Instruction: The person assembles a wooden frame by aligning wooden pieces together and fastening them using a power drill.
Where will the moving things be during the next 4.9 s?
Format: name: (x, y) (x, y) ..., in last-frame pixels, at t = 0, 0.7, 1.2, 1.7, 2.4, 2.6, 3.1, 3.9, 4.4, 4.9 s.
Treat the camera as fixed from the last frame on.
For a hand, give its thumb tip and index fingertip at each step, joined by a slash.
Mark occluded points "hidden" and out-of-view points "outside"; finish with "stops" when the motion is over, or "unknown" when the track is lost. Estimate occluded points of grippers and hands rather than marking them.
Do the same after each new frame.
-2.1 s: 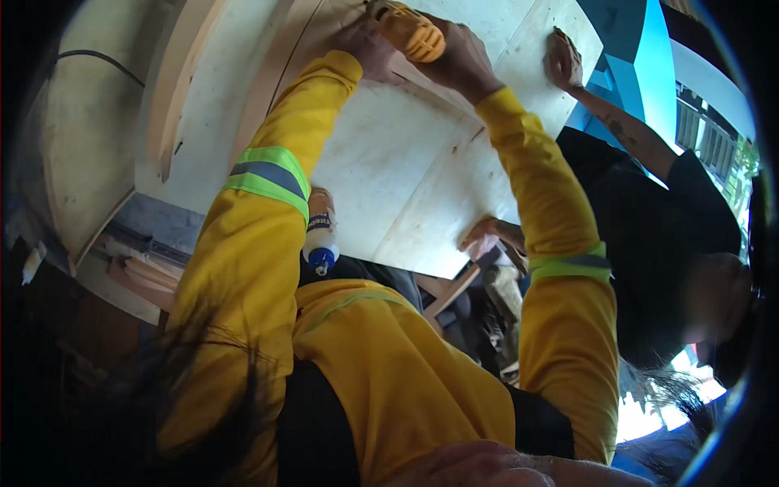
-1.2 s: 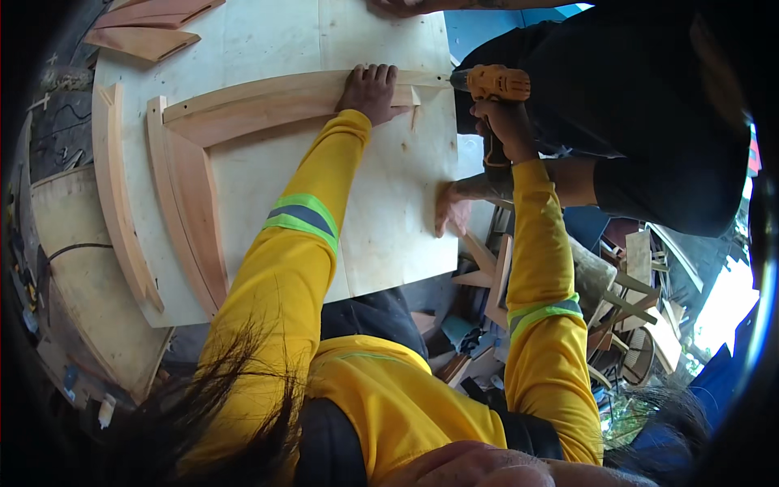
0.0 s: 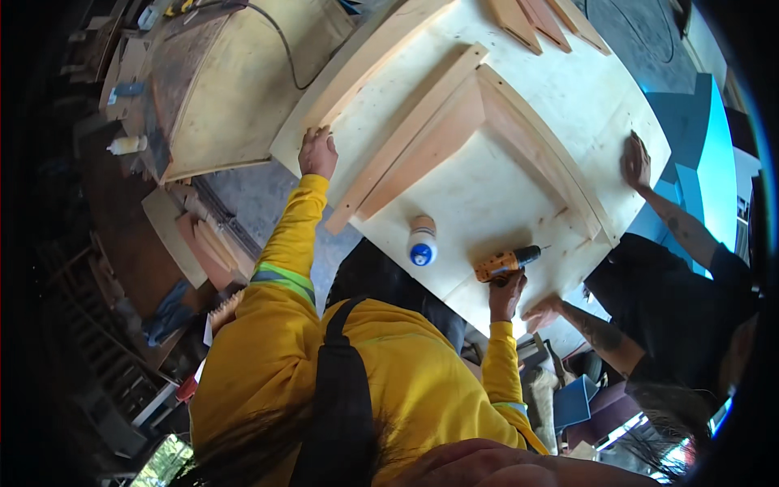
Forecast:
orange and black cordless drill: (500, 265) (520, 296) (602, 322) (642, 298) (629, 290) (579, 286) (540, 266) stops
left hand: (328, 141)/(324, 127) (331, 149)/(331, 146) (554, 177)/(553, 169) (608, 222)/(611, 230) (590, 231)/(593, 237) (541, 246)/(538, 248) (416, 176)/(387, 148) (446, 156)/(418, 124) stops
right hand: (494, 279)/(519, 261) (502, 304)/(510, 296) (570, 322)/(575, 308) (615, 298)/(616, 288) (607, 301)/(603, 289) (567, 299)/(558, 285) (533, 282)/(533, 279) (539, 178)/(561, 146) (584, 220)/(579, 228) (591, 224)/(588, 228)

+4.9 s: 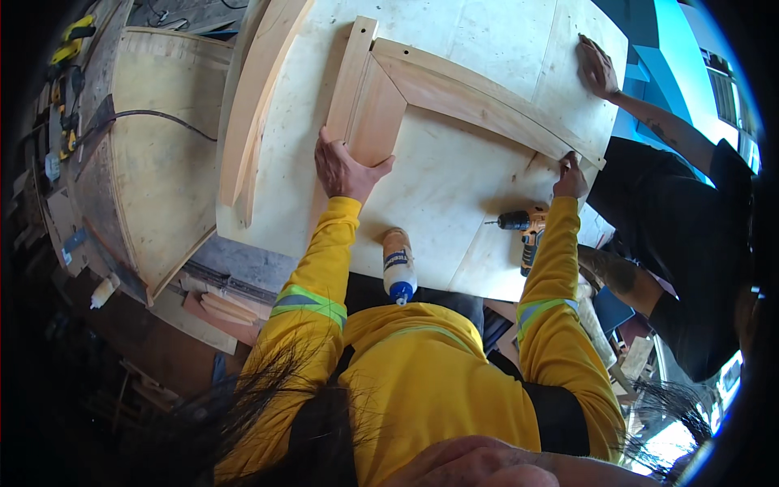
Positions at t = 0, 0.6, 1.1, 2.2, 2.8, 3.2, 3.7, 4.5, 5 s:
L-shaped wooden frame assembly: (432, 83) (438, 86) (426, 87) (425, 82) (427, 70) (436, 55) (441, 61) (425, 63) (422, 77)
left hand: (390, 159)/(345, 142) (391, 160)/(346, 145) (384, 159)/(338, 142) (385, 160)/(338, 142) (384, 152)/(340, 135) (381, 153)/(322, 127) (354, 220)/(307, 207) (378, 139)/(327, 129) (396, 78)/(345, 85)
right hand: (571, 151)/(569, 155) (561, 134)/(560, 139) (572, 163)/(570, 163) (557, 141)/(563, 154) (545, 134)/(557, 138) (551, 125)/(563, 129) (549, 128)/(557, 139) (542, 132)/(581, 151) (541, 137)/(578, 150)

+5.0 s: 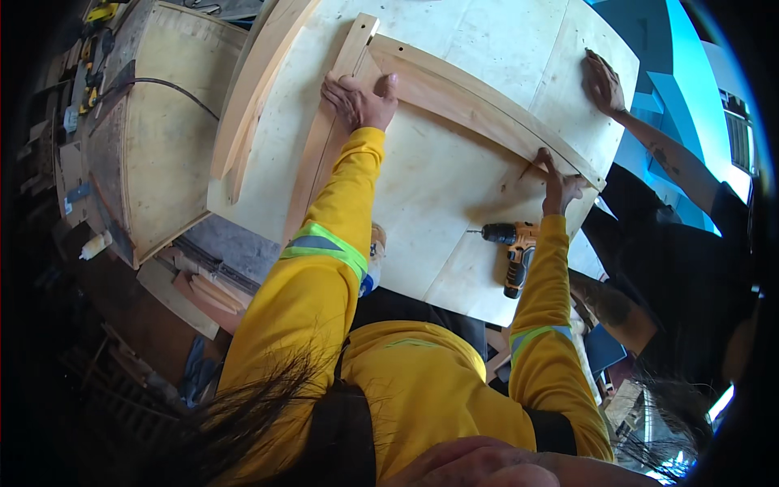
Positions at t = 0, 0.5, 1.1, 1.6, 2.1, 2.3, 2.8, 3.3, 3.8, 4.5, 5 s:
L-shaped wooden frame assembly: (426, 83) (418, 83) (422, 84) (446, 91) (433, 87) (432, 88) (435, 87) (440, 88) (447, 89) (440, 88) (434, 91)
left hand: (394, 77)/(344, 78) (382, 78)/(337, 78) (381, 78)/(333, 77) (426, 81)/(395, 66) (526, 103)/(510, 95) (520, 105)/(507, 97) (511, 102)/(500, 91) (528, 115)/(511, 109) (524, 110)/(507, 108) (512, 105)/(497, 108) (518, 114)/(506, 116)
right hand: (540, 152)/(580, 172) (539, 182)/(586, 156) (518, 157)/(529, 114) (516, 154)/(528, 114) (508, 149)/(521, 115) (513, 126)/(525, 103) (522, 98)/(519, 88) (597, 190)/(597, 180) (600, 202)/(597, 197) (585, 181)/(589, 171) (570, 190)/(581, 172)

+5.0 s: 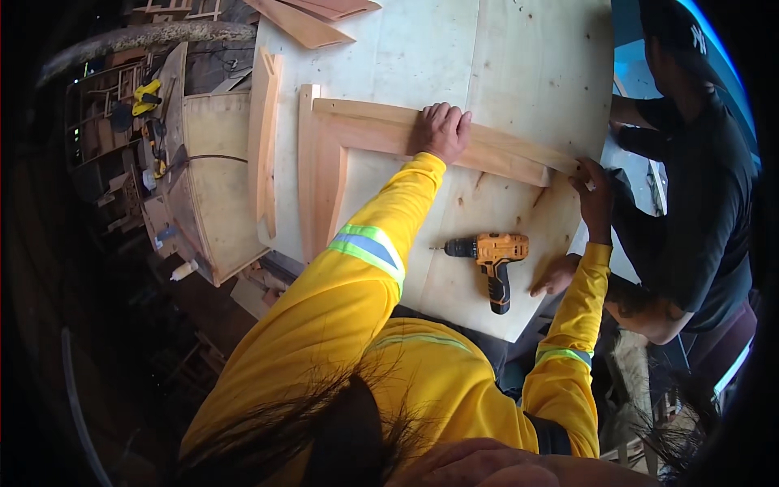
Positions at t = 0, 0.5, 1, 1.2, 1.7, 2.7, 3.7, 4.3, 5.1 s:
orange and black cordless drill: (495, 252) (495, 252) (495, 252) (495, 252) (495, 252) (495, 252) (495, 252) (495, 255) (634, 210)
right hand: (571, 182)/(579, 157) (610, 181)/(620, 167) (636, 172)/(642, 168) (647, 142)/(646, 131) (582, 119)/(594, 110) (580, 166)/(582, 163) (537, 226)/(565, 207) (477, 279)/(492, 267) (619, 243)/(626, 226)

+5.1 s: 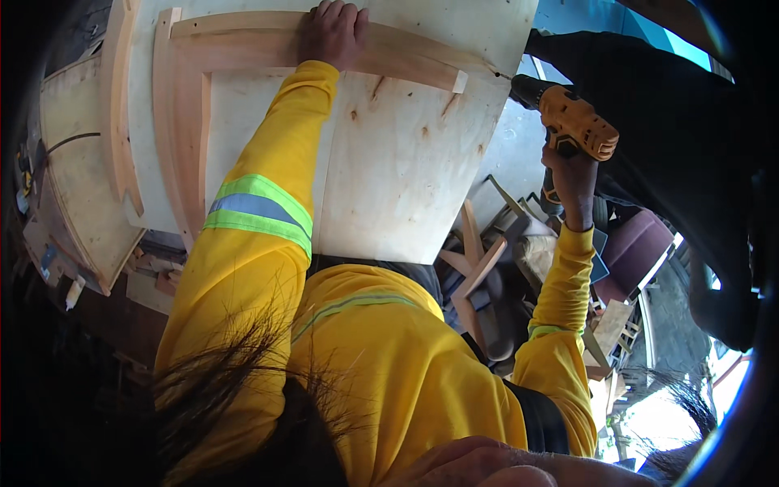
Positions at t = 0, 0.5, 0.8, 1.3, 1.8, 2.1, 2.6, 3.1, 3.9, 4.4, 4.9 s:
orange and black cordless drill: (572, 122) (572, 125) (572, 123) (565, 118) (562, 111) (565, 112) (557, 107) (561, 98) (559, 92) stops
L-shaped wooden frame assembly: (241, 40) (241, 41) (242, 42) (242, 41) (247, 40) (241, 42) (241, 44) (243, 44) (251, 64) (251, 62) (188, 105)
right hand: (545, 154)/(552, 138) (545, 156)/(552, 138) (544, 154)/(551, 136) (549, 151)/(557, 134) (544, 143)/(546, 120) (555, 148)/(550, 125) (553, 137)/(551, 118) (552, 129)/(549, 109) (555, 126)/(548, 108) (551, 119)/(545, 99) (551, 119)/(546, 95)

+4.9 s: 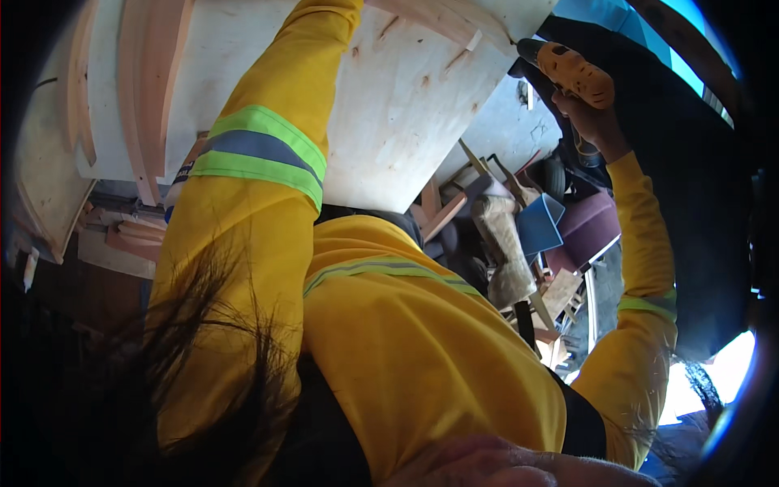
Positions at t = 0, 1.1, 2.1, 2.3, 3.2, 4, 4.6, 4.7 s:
orange and black cordless drill: (573, 75) (556, 67) (368, 119) (380, 126) stops
L-shaped wooden frame assembly: (164, 24) outside outside outside outside outside outside outside
left hand: outside (570, 78)/(563, 29) (228, 271)/(223, 242) (168, 202)/(151, 185) (199, 100)/(148, 79) (181, 125)/(161, 103) (179, 128)/(153, 108) (179, 129)/(153, 109)
right hand: (555, 101)/(556, 79) (536, 74)/(534, 70) (366, 103)/(403, 54) (309, 8)/outside outside (471, 25)/(489, 32) (462, 41)/(483, 32) (461, 38)/(483, 30)

